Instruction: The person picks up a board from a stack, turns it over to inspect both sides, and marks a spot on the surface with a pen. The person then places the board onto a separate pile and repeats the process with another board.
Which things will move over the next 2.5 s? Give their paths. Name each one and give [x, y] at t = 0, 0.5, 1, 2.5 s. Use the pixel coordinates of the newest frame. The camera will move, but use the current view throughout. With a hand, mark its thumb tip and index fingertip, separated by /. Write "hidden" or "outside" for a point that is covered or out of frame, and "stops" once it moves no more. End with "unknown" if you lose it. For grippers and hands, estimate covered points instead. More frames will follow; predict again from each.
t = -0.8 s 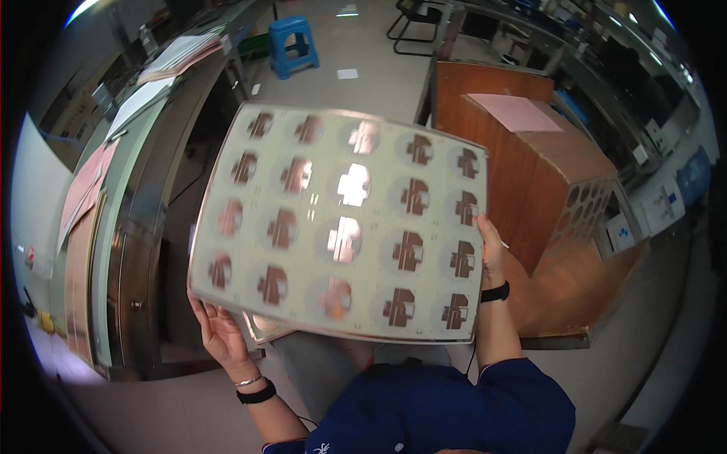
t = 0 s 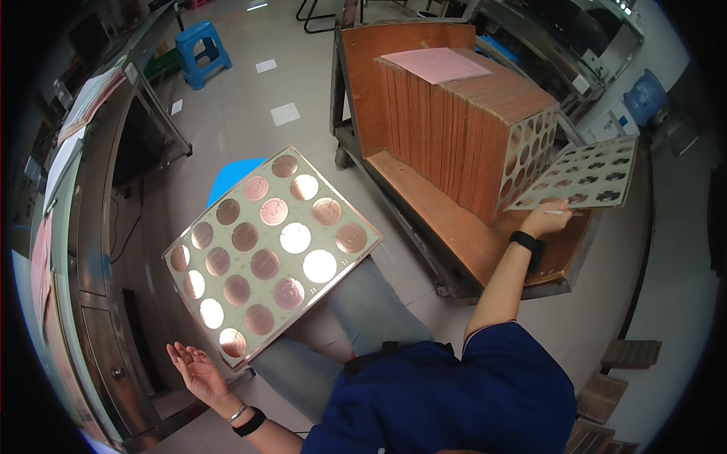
green circuit board with copper circles: [582, 176] [528, 148] [520, 159] [520, 159]
green circuit board with copper circles: [270, 251] [270, 251] [270, 251] [263, 235]
white pen: [562, 212] [513, 194] [508, 188] [412, 175]
left hand: [178, 361]/[168, 344] [184, 365]/[174, 350] [190, 347]/[185, 339] [176, 350]/[174, 335]
right hand: [565, 199]/[556, 205] [506, 183]/[518, 173] [494, 176]/[503, 167] [385, 161]/[376, 157]

